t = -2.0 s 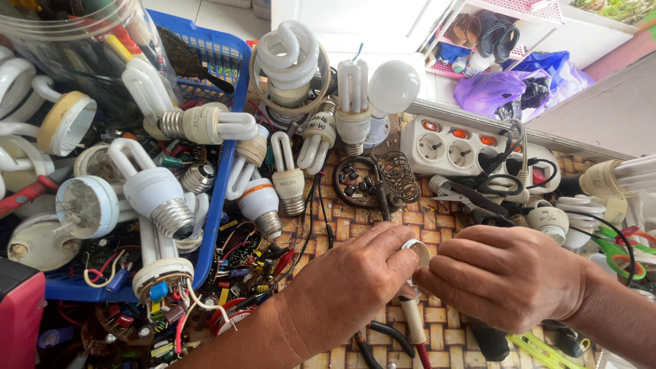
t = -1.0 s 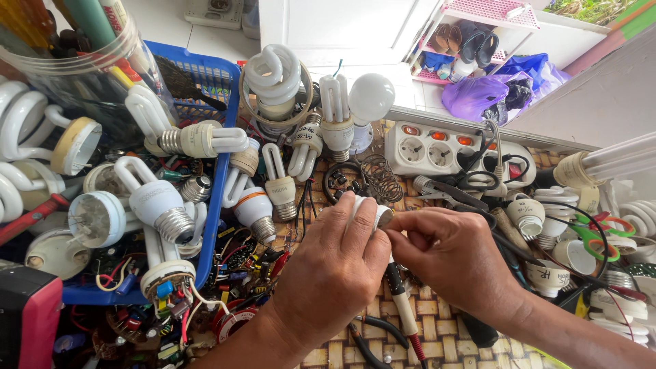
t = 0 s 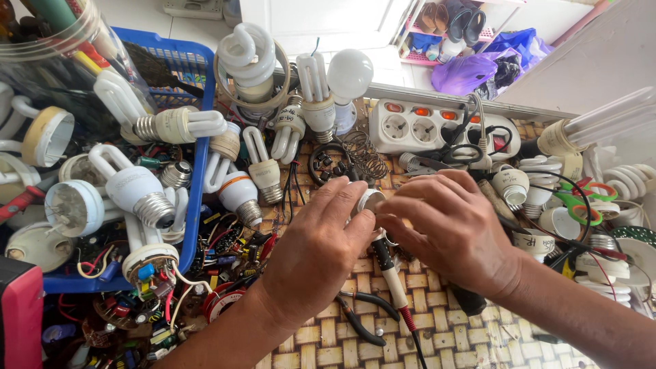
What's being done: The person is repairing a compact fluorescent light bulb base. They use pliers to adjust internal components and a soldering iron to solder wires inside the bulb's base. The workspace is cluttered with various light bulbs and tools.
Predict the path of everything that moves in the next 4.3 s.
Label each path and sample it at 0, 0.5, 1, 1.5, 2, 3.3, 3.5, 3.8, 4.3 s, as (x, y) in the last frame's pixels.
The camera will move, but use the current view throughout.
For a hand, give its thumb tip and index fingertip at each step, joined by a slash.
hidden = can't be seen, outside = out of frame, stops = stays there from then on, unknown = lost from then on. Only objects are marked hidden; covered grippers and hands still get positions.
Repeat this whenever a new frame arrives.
white CFL bulb with open base: (369, 202) (383, 219) (383, 215) (367, 200) (356, 188) (371, 204) stops
left hand: (373, 217)/(363, 216) (385, 250)/(384, 222) (390, 250)/(383, 227) (357, 215)/(362, 219) (358, 207)/(359, 206) (381, 231)/(379, 201) (382, 230)/(373, 210) (381, 229)/(376, 202) (383, 223)/(369, 208)
right hand: (379, 217)/(385, 203) (400, 248)/(391, 237) (398, 239)/(392, 228) (374, 214)/(379, 213) (376, 205)/(375, 214) (402, 228)/(379, 208) (390, 221)/(386, 210) (399, 226)/(384, 208) (392, 217)/(383, 210)

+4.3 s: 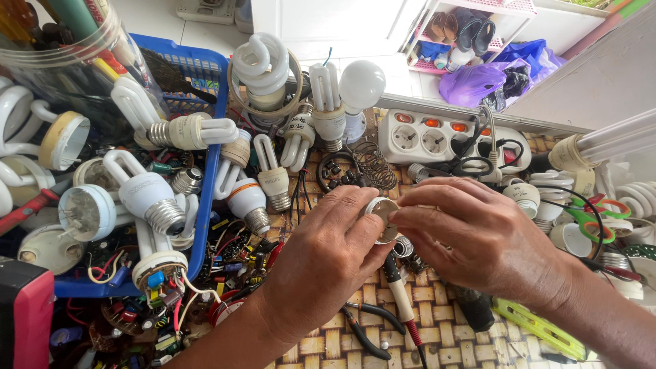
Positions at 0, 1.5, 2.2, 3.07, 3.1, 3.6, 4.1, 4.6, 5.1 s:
left hand: (393, 237)/(379, 221) (395, 236)/(378, 223) (389, 235)/(373, 223) (378, 226)/(378, 225) (379, 227)/(378, 226) (384, 225)/(381, 222) (382, 225)/(382, 225) (383, 234)/(384, 225) (384, 240)/(384, 236)
right hand: (403, 231)/(394, 223) (412, 241)/(410, 230) (402, 235)/(396, 225) (395, 235)/(390, 230) (395, 235)/(390, 231) (397, 230)/(382, 244) (407, 233)/(384, 232) (421, 238)/(414, 223) (416, 249)/(401, 233)

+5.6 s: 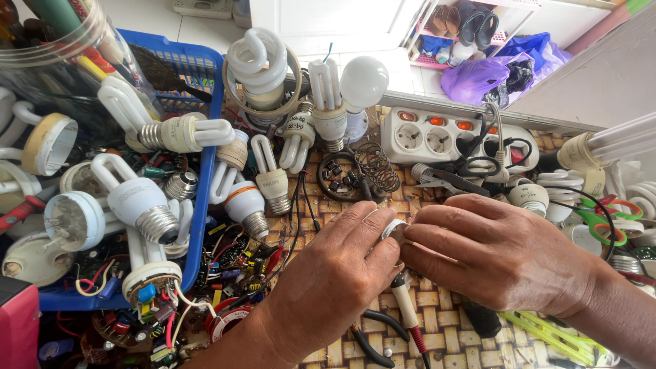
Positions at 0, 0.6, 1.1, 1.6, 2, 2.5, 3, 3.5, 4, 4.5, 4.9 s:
white CFL bulb with open base: (394, 232) (391, 229) (368, 200) (373, 190) (367, 193) (370, 195) (369, 223) (379, 236) (380, 236) (385, 236) (373, 210)
left hand: (402, 254)/(391, 240) (396, 257)/(385, 242) (370, 219)/(367, 224) (392, 213)/(386, 217) (391, 224)/(383, 216) (395, 224)/(384, 211) (377, 243)/(369, 226) (385, 266)/(379, 237) (384, 267)/(376, 244) (385, 267)/(373, 251) (381, 230)/(368, 235)
right hand: (418, 265)/(410, 251) (401, 264)/(402, 244) (384, 217)/(379, 215) (393, 209)/(388, 210) (382, 209)/(378, 224) (377, 208)/(411, 226) (411, 225)/(401, 220) (419, 263)/(399, 243) (408, 263)/(396, 246) (405, 267)/(399, 249) (384, 233)/(381, 231)

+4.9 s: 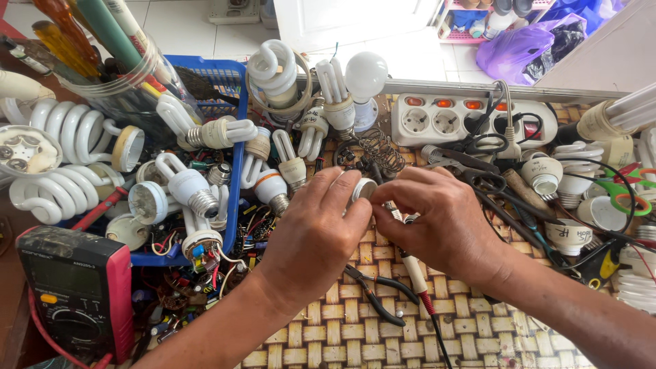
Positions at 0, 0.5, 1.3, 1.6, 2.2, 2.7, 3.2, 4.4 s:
white CFL bulb with open base: (362, 191) (361, 170) (370, 206) (372, 218) (382, 227) (375, 201) (370, 185) (399, 239)
left hand: (369, 207)/(356, 211) (374, 189)/(367, 192) (378, 231)/(365, 211) (383, 240)/(374, 223) (394, 257)/(382, 236) (387, 226)/(370, 218) (380, 202)/(363, 201) (405, 269)/(399, 251)
right hand: (373, 209)/(370, 208) (376, 189)/(372, 199) (407, 212)/(408, 204) (407, 235)/(386, 224) (405, 258)/(389, 243) (384, 211)/(401, 217) (388, 197)/(392, 197) (427, 276)/(413, 253)

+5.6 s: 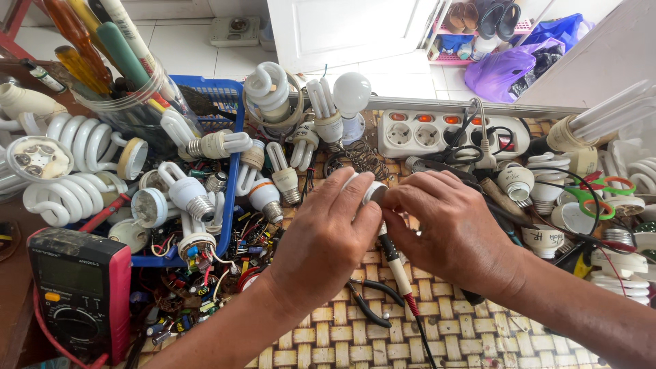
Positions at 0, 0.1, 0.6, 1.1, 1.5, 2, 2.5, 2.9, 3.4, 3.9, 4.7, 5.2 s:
white CFL bulb with open base: (370, 192) (370, 194) (374, 221) (365, 214) (352, 215) (342, 207) (348, 206) (354, 207) (360, 203) (362, 206) (366, 207) (365, 198)
black-handled pliers: (368, 294) (368, 294) (368, 294) (368, 294) (368, 293) (414, 283) (435, 244) (425, 227) (412, 221) (412, 224) (414, 227) (414, 231)
left hand: (375, 209)/(368, 213) (379, 207)/(364, 208) (384, 245)/(383, 223) (374, 240)/(373, 215) (365, 232)/(353, 221) (357, 223)/(344, 211) (365, 224)/(349, 212) (367, 220)/(353, 212) (369, 219)/(354, 216) (372, 223)/(359, 220) (376, 227)/(365, 217) (364, 215)/(363, 214)
right hand: (389, 209)/(387, 208) (386, 204)/(387, 199) (396, 238)/(385, 228) (378, 234)/(386, 229) (368, 299)/(381, 287) (415, 295)/(419, 288) (461, 254)/(424, 251) (426, 244)/(444, 243) (416, 236)/(431, 219) (420, 238)/(438, 228) (425, 240)/(448, 239) (413, 249)/(436, 258)

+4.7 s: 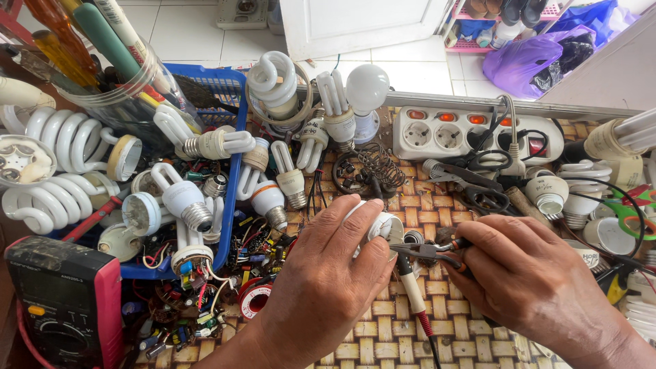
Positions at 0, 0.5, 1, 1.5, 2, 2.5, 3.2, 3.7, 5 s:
white CFL bulb with open base: (381, 228) (381, 215) (382, 219) (365, 227) (365, 233) (376, 242) (387, 257) (385, 256) (385, 251)
black-handled pliers: (437, 252) (434, 256) (434, 257) (435, 300) (374, 310) (402, 326) stops
left hand: (392, 251)/(380, 240) (378, 237)/(377, 234) (385, 244)/(380, 241) (380, 245)/(364, 233) (380, 250)/(366, 241) (389, 263)/(381, 246) (394, 273)/(388, 221) (391, 274)/(395, 225) (394, 269)/(395, 223)
right hand: (446, 263)/(473, 263) (431, 272)/(457, 282) (425, 268)/(485, 299) (427, 317)/(445, 322) (370, 330)/(387, 312) (423, 258)/(420, 242) (407, 284)/(393, 269) (394, 286)/(385, 265) (389, 266)/(390, 260)

